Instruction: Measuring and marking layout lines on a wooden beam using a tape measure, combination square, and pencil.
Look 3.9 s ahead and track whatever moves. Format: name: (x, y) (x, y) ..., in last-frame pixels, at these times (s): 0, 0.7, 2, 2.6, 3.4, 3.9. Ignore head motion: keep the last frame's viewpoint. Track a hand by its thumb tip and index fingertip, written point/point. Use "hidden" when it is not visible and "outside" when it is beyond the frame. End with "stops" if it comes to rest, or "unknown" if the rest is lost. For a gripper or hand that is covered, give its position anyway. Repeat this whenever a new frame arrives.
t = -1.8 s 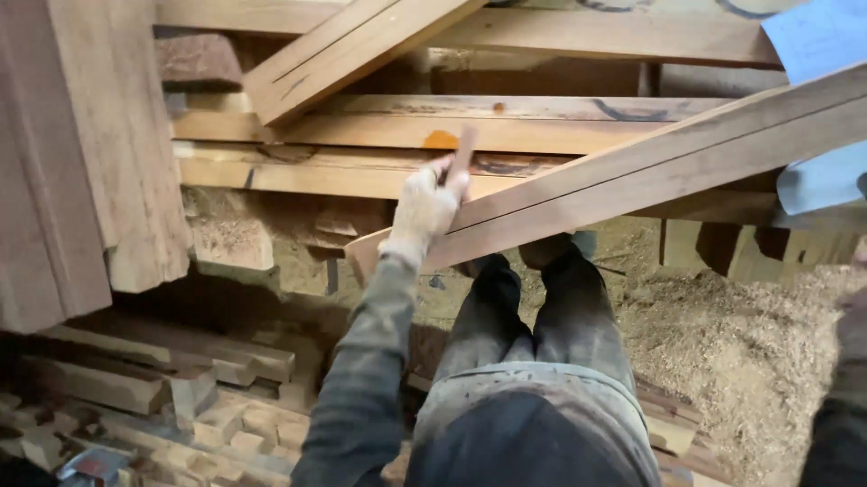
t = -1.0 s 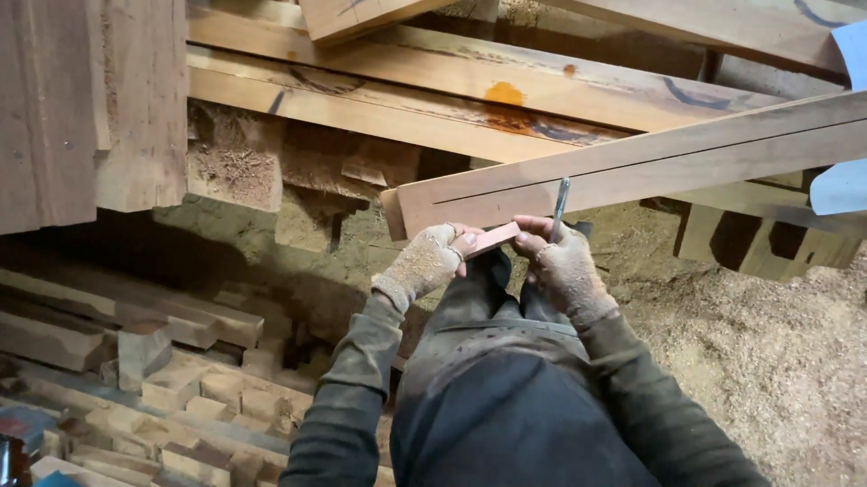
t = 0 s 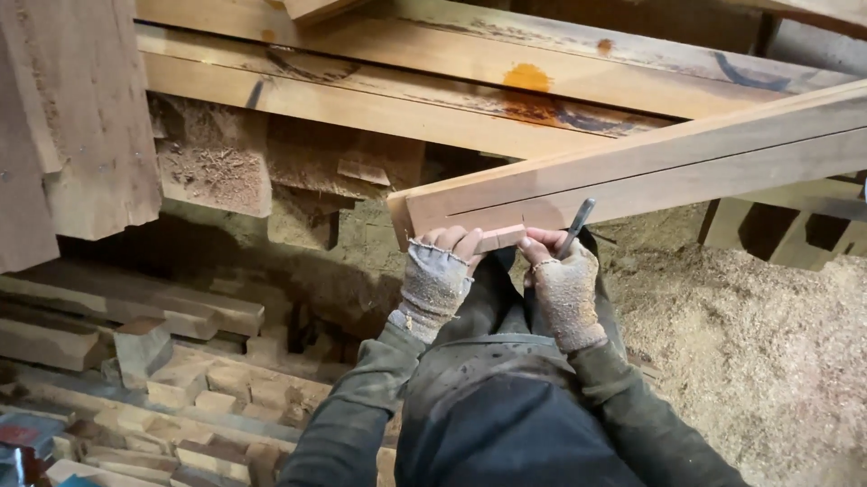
dark marking pen: (573, 233) (573, 232) (583, 217) (572, 212) stops
right hand: (519, 238)/(527, 232) (522, 231)/(529, 227) (523, 218)/(516, 204) stops

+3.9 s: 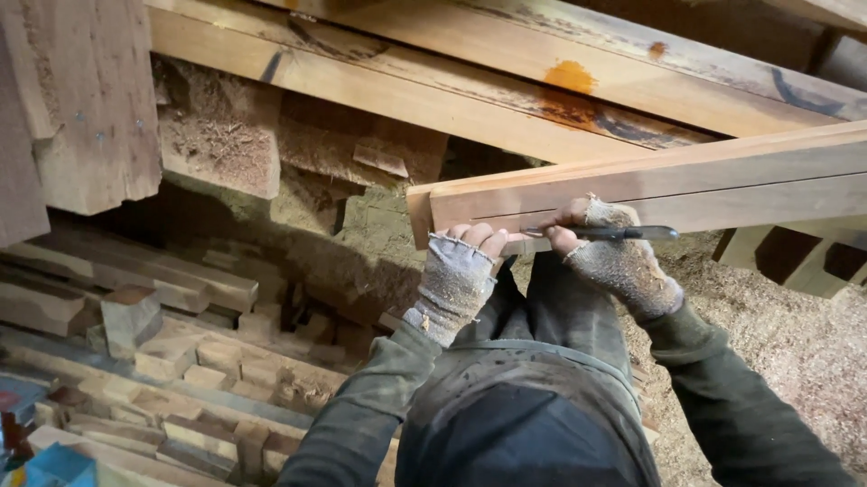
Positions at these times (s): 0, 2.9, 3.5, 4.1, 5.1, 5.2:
dark marking pen: (601, 233) hidden (614, 314) (539, 282) (544, 277) (545, 277)
steel try square with red handle: hidden hidden (562, 240) (494, 191) stops
left hand: (502, 255)/(511, 238) (434, 341)/(426, 333) (491, 363)/(486, 303) (474, 300)/(509, 238) stops

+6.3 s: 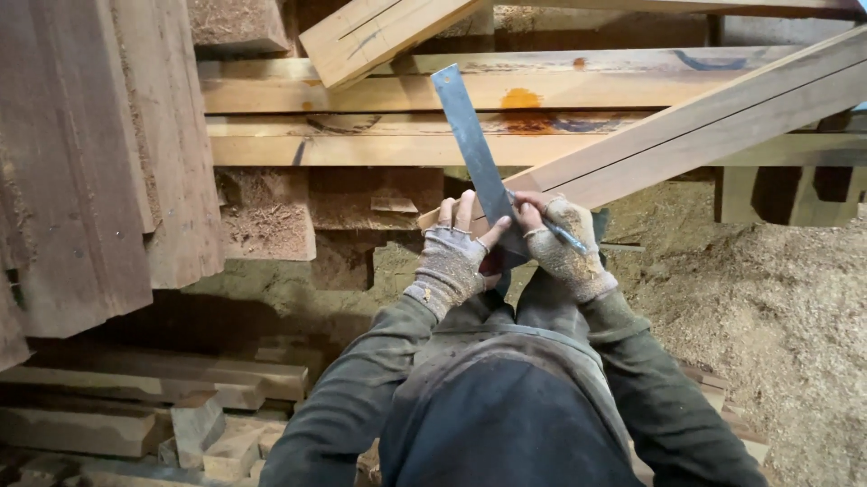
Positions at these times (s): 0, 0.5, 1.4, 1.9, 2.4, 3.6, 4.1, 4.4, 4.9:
dark marking pen: (551, 226) (562, 231) (563, 257) (582, 249) (584, 249) (586, 249) (585, 247) (614, 254) (577, 202)
steel try square with red handle: (484, 181) (484, 183) (487, 182) (505, 172) stops
left hand: (497, 281)/(508, 219) (496, 281)/(507, 220) (501, 279)/(511, 217) (521, 271)/(533, 209) stops
right hand: (523, 207)/(514, 196) (537, 213)/(528, 203) (532, 250)/(522, 259) (548, 243)/(539, 237) (549, 243)/(541, 237) (549, 242)/(541, 235) (549, 243)/(540, 237) (583, 232)/(566, 238) (559, 183)/(553, 172)

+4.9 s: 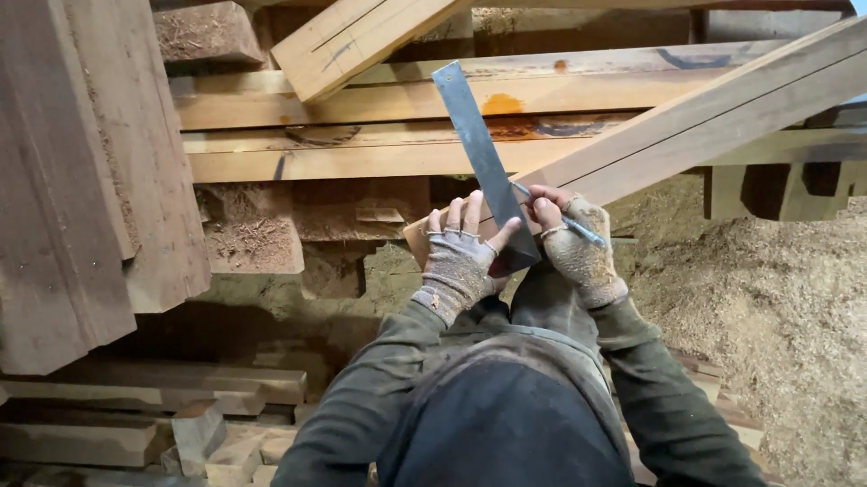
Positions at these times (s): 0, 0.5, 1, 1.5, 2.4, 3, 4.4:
dark marking pen: (559, 215) (564, 225) (572, 232) (577, 259) (697, 292) hidden (720, 431)
steel try square with red handle: (493, 179) (494, 178) (491, 181) (494, 178) (643, 213) (785, 336) (688, 364)
left hand: (504, 278)/(517, 216) (504, 277)/(518, 217) (506, 274)/(520, 218) (506, 278)/(520, 219) (564, 308)/(546, 270) (445, 263)/(405, 212) (431, 241)/(414, 201)
right hand: (541, 197)/(535, 186) (545, 208)/(536, 199) (555, 213)/(545, 203) (554, 240)/(543, 231) (654, 285)/(646, 273) (751, 387)/(755, 385) (679, 423)/(691, 418)

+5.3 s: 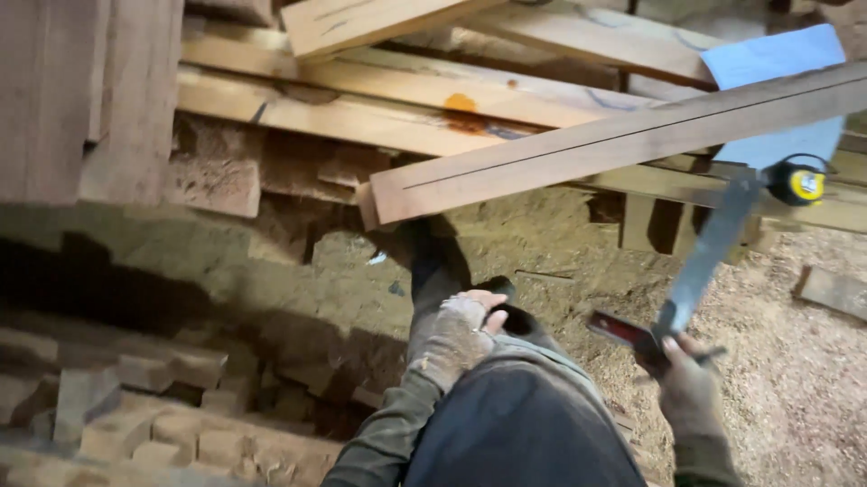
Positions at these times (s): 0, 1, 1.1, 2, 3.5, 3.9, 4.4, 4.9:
dark marking pen: (704, 357) (698, 291) (723, 295) hidden (459, 208) (459, 184) stops
steel try square with red handle: (695, 275) (450, 77) stops
yellow and black tape measure: (801, 184) (801, 184) (801, 184) (824, 168) (351, 264) (342, 231) (347, 230) (350, 231)
left hand: (501, 312)/(503, 295) (390, 91)/(387, 84) (384, 95)/(373, 88) (616, 265)/(611, 257) (379, 232)/(381, 224) (369, 187)/(362, 201) (379, 188)/(373, 200) (381, 189)/(372, 203)
right hand: (667, 344)/(661, 335) (679, 270)/(681, 262) (712, 273)/(713, 267) (817, 173)/(838, 158) (425, 197)/(428, 201) (429, 182)/(437, 191) (418, 178)/(425, 188) (429, 176)/(432, 185)

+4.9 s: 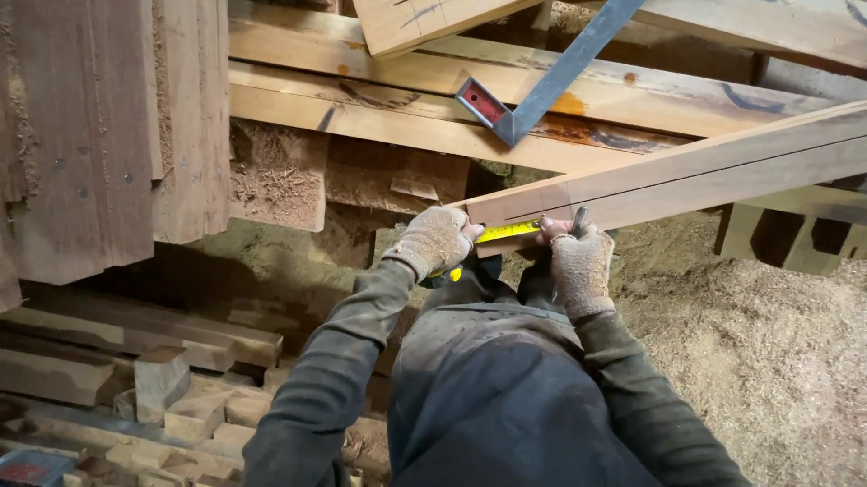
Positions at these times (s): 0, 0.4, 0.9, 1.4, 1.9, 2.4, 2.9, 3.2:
dark marking pen: (578, 227) (629, 239) (562, 210) (557, 207) (554, 210) (614, 258) hidden hidden
yellow and black tape measure: (442, 269) (443, 270) (444, 272) (444, 268) (444, 269) (432, 291) (672, 98) (726, 36)
left hand: (479, 226)/(465, 236) (480, 228)/(463, 237) (479, 227)/(464, 231) (480, 227)/(463, 232) (479, 227)/(463, 232) (471, 233)/(471, 248) (496, 117)/(506, 86) (485, 113)/(497, 100)
right hand: (540, 215)/(540, 224) (613, 209)/(567, 227) (512, 205)/(501, 197) (516, 198)/(512, 190) (513, 204)/(510, 193) (561, 221)/(542, 208) (649, 102)/(655, 94) (682, 46)/(725, 46)

